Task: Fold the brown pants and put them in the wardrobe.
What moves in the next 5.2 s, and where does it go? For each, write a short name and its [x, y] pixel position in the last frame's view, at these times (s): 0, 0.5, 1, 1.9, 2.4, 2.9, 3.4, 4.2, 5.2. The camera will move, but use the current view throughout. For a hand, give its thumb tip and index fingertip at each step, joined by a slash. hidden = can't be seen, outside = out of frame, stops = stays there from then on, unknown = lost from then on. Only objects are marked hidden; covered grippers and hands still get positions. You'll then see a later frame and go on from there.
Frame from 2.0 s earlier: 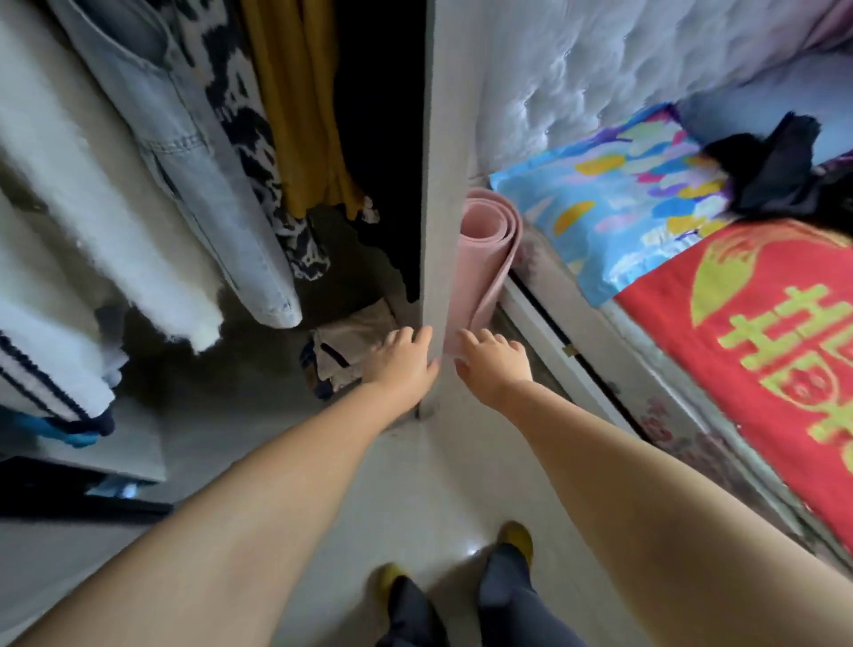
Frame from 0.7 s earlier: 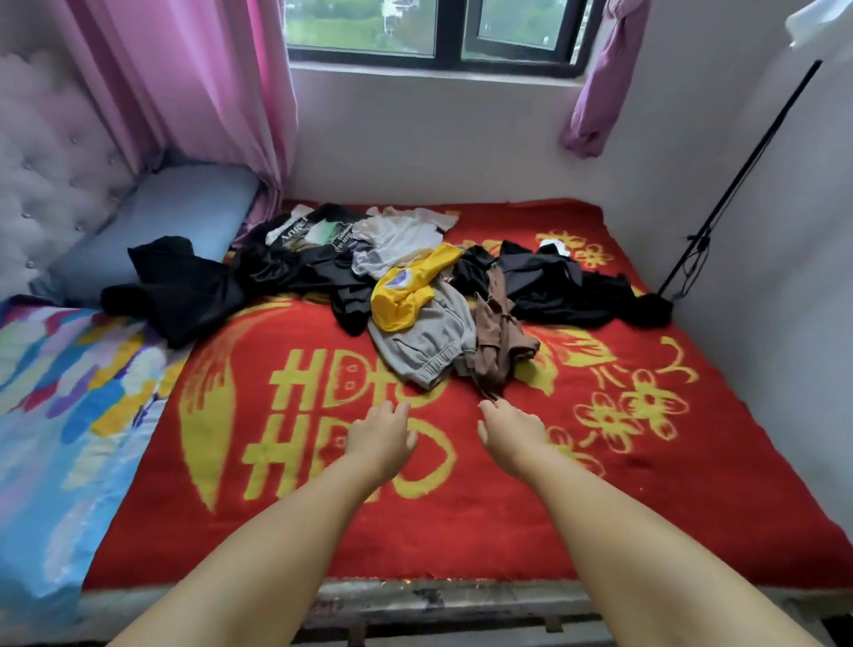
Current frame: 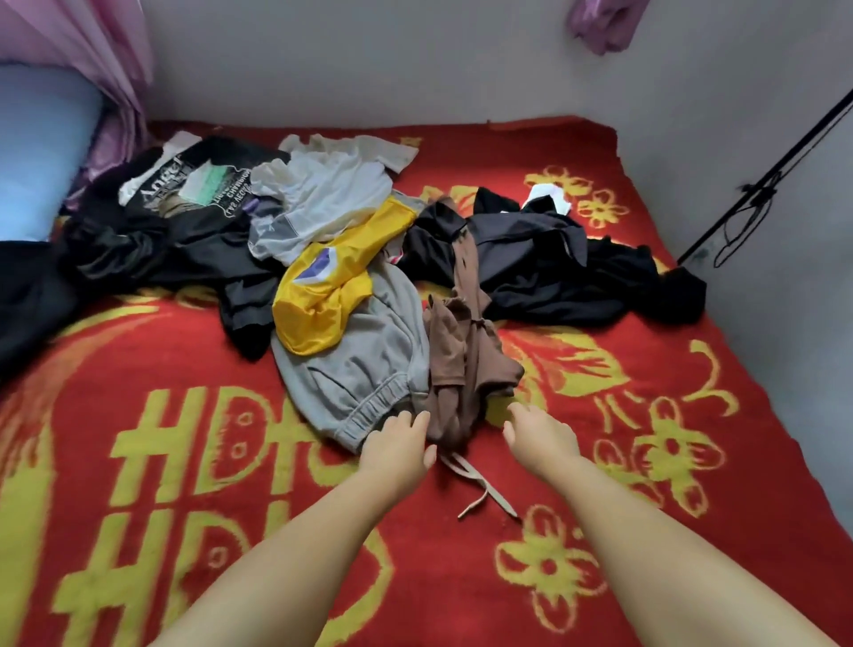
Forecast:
brown pants-like garment: [461, 350] [466, 354] [457, 457] [279, 495] [202, 517] [219, 427] [293, 344] [191, 396] [290, 403]
left hand: [435, 441]/[424, 410] [428, 431]/[441, 395] [367, 482]/[395, 458] [176, 450]/[170, 419] [124, 322]/[138, 366] outside outside outside outside
right hand: [507, 417]/[511, 410] [499, 389]/[490, 381] [506, 508]/[510, 517] [224, 279]/[193, 324] [103, 442]/[99, 378] [328, 270]/[321, 286] [397, 189]/[363, 190] [195, 325]/[247, 345] [358, 82]/[345, 173]

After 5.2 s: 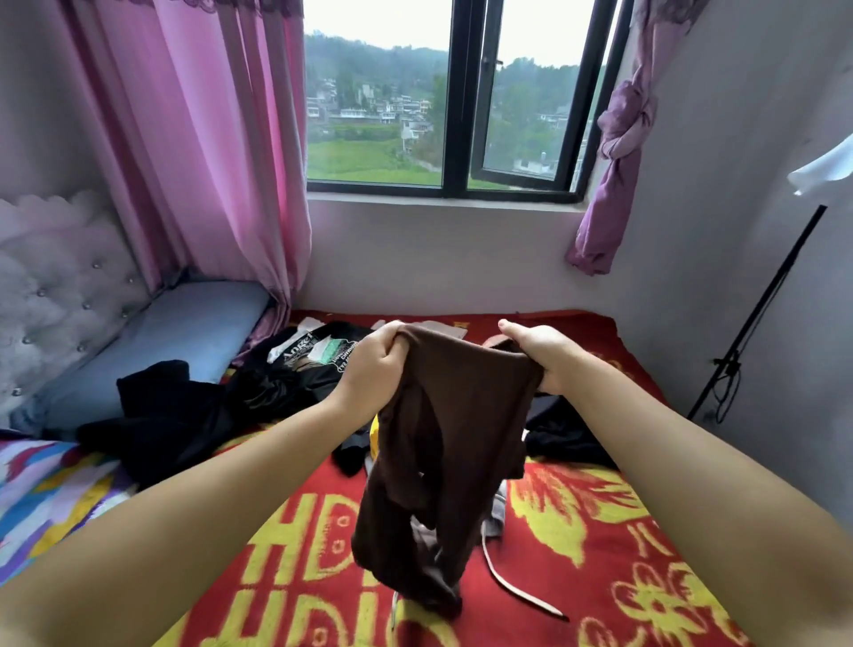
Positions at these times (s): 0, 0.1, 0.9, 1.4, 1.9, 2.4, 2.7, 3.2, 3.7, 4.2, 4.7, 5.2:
brown pants-like garment: [443, 447] [434, 450] [468, 438] [423, 437] [434, 440] [407, 450] [431, 457] [418, 450] [381, 432] [395, 395] [254, 437] [252, 552]
left hand: [404, 332]/[423, 335] [428, 325]/[439, 336] [406, 361]/[420, 361] [459, 315]/[452, 313] [393, 332]/[405, 331] [391, 370]/[382, 376] [369, 329]/[379, 339] [420, 289]/[443, 293] [405, 256]/[390, 228] [365, 363]/[371, 372] [171, 425]/[183, 453] [264, 618]/[274, 570]
right hand: [495, 324]/[486, 347] [483, 329]/[486, 340] [496, 288]/[487, 307] [441, 324]/[437, 328] [474, 348]/[454, 336] [439, 336]/[430, 332] [456, 311]/[453, 323] [399, 281]/[402, 319] [401, 253]/[398, 249] [395, 223]/[390, 226] [252, 277]/[244, 284] [408, 452]/[392, 440]

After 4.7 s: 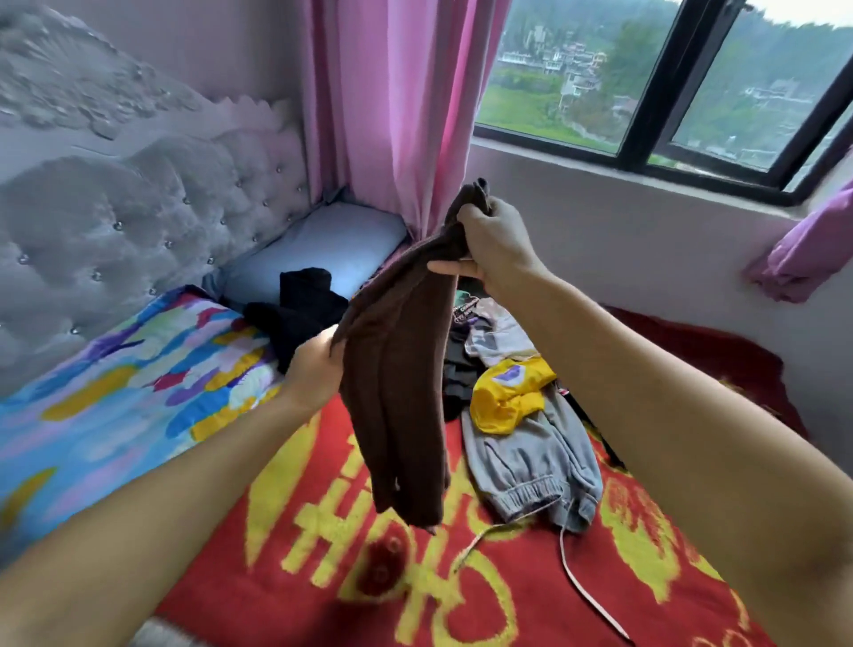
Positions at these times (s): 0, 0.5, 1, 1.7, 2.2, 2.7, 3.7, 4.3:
brown pants-like garment: [400, 360] [367, 455] [419, 560] [399, 538] [395, 533] [404, 537] [382, 531] [379, 517]
left hand: [351, 327]/[350, 355] [376, 515]/[389, 480] outside/[454, 630] [292, 517]/[303, 486] [260, 579]/[253, 568] [332, 473]/[340, 461] [306, 507]/[316, 492] [331, 466]/[327, 471]
right hand: [457, 209]/[449, 215] [536, 425]/[521, 407] [575, 645]/[575, 628] [376, 534]/[379, 516] [350, 627]/[353, 636] [400, 530]/[400, 516] [335, 475]/[344, 459] [327, 500]/[348, 470]

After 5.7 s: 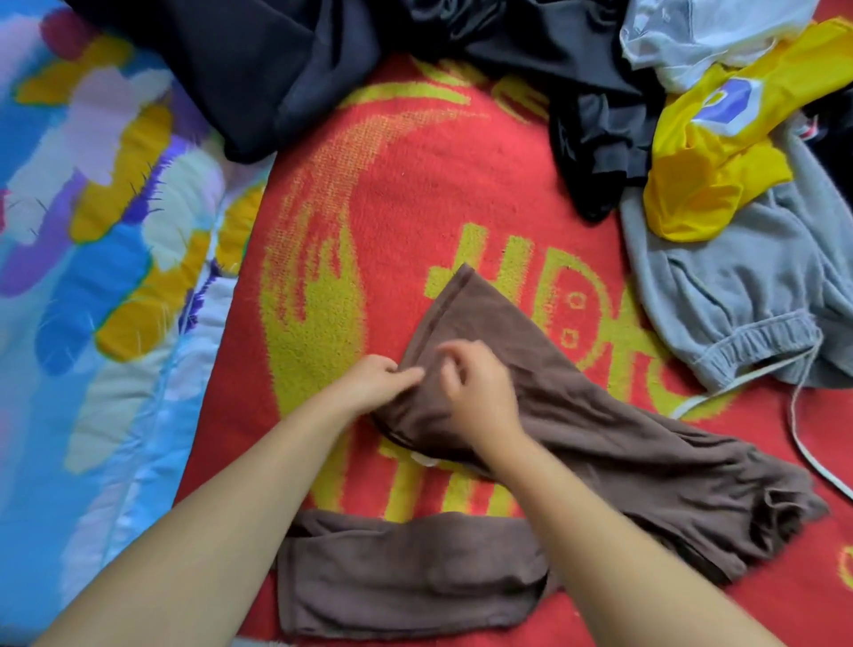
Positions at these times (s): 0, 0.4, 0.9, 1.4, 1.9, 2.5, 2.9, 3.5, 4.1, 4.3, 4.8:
brown pants-like garment: [560, 440] [514, 436] [542, 431] [540, 437] [564, 450] [543, 453] [533, 458] [543, 455] [553, 457] [558, 464] [549, 453]
left hand: [420, 366]/[407, 390] [361, 391]/[346, 394] [493, 413]/[503, 358] [624, 490]/[630, 430] [579, 592]/[610, 528] [495, 616]/[505, 598] [527, 536]/[521, 540] [508, 536]/[508, 541] [459, 591]/[445, 604] [453, 552]/[437, 571] [315, 551]/[281, 572]
right hand: [447, 358]/[441, 341] [432, 264]/[424, 260] [591, 399]/[589, 354] [758, 461]/[764, 430] [786, 482]/[781, 445] [590, 565]/[581, 569] [587, 561]/[559, 529] [628, 539]/[620, 529] [624, 539]/[628, 534] [631, 541]/[639, 552] [627, 550]/[629, 557]

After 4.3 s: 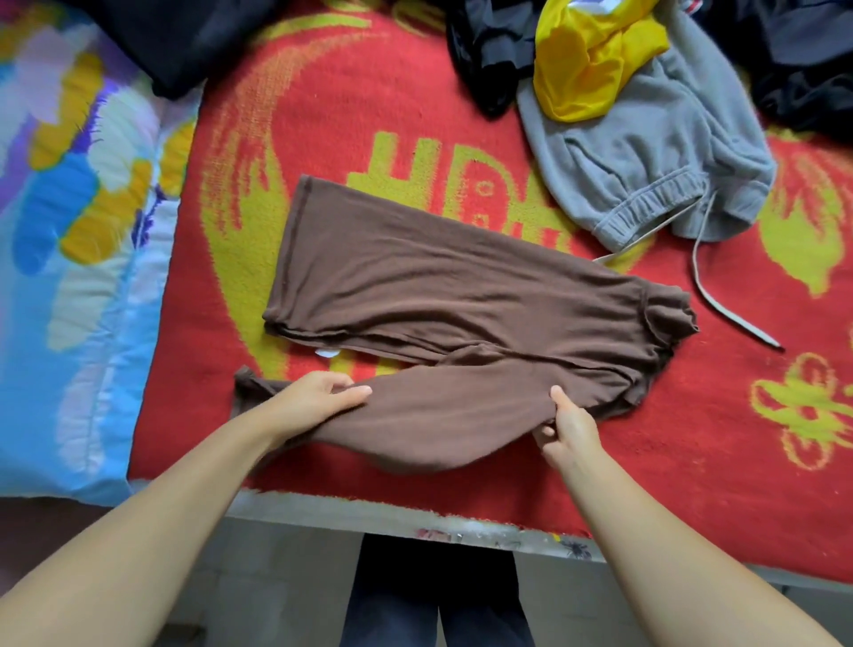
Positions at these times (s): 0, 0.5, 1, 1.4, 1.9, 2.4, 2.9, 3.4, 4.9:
brown pants-like garment: [467, 320] [463, 317] [463, 313] [467, 292] [465, 290] [459, 295] [457, 302] [462, 291] [397, 284]
left hand: [372, 391]/[361, 409] [263, 410]/[230, 418] [242, 434]/[248, 428] [276, 237]/[271, 250] [379, 262]/[382, 220] [359, 233]/[343, 200] [375, 239]/[362, 201] [529, 334]/[539, 276] [543, 346]/[487, 308]
right hand: [548, 389]/[552, 394] [549, 401]/[559, 414] [534, 399]/[543, 398] [569, 339]/[603, 362] [479, 313]/[488, 272] [506, 412]/[509, 386] [484, 310]/[498, 273] [620, 298]/[641, 260] [541, 275]/[488, 265]

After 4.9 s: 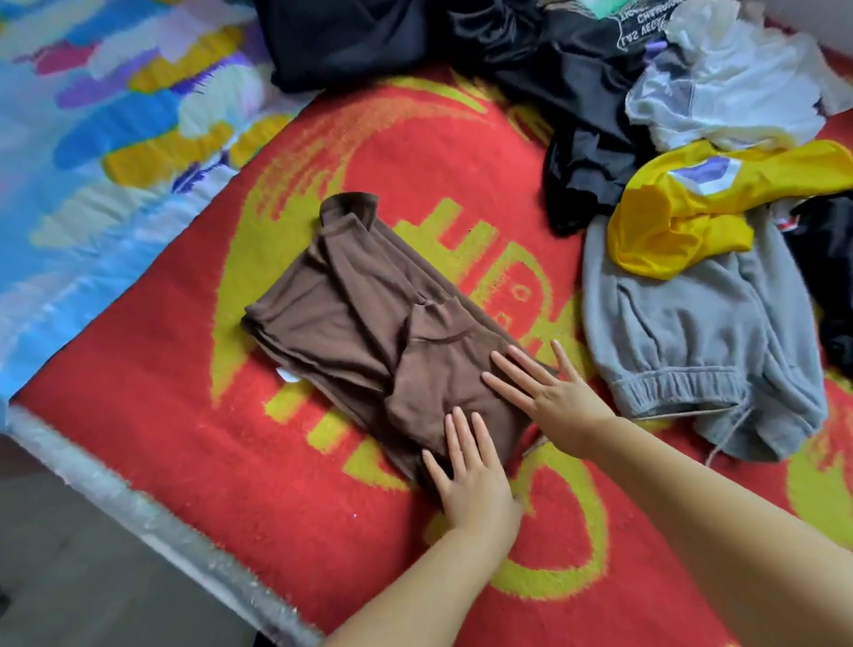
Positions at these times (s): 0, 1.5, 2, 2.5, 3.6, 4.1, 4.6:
brown pants-like garment: [393, 340] [371, 367] [367, 354] [266, 445] hidden hidden outside
left hand: [509, 478]/[469, 409] [387, 465]/[372, 388] [339, 431]/[370, 366] [156, 466]/[243, 359] unknown
right hand: [539, 403]/[489, 366] [433, 454]/[395, 382] [438, 397]/[389, 352] [353, 409]/[255, 347] unknown

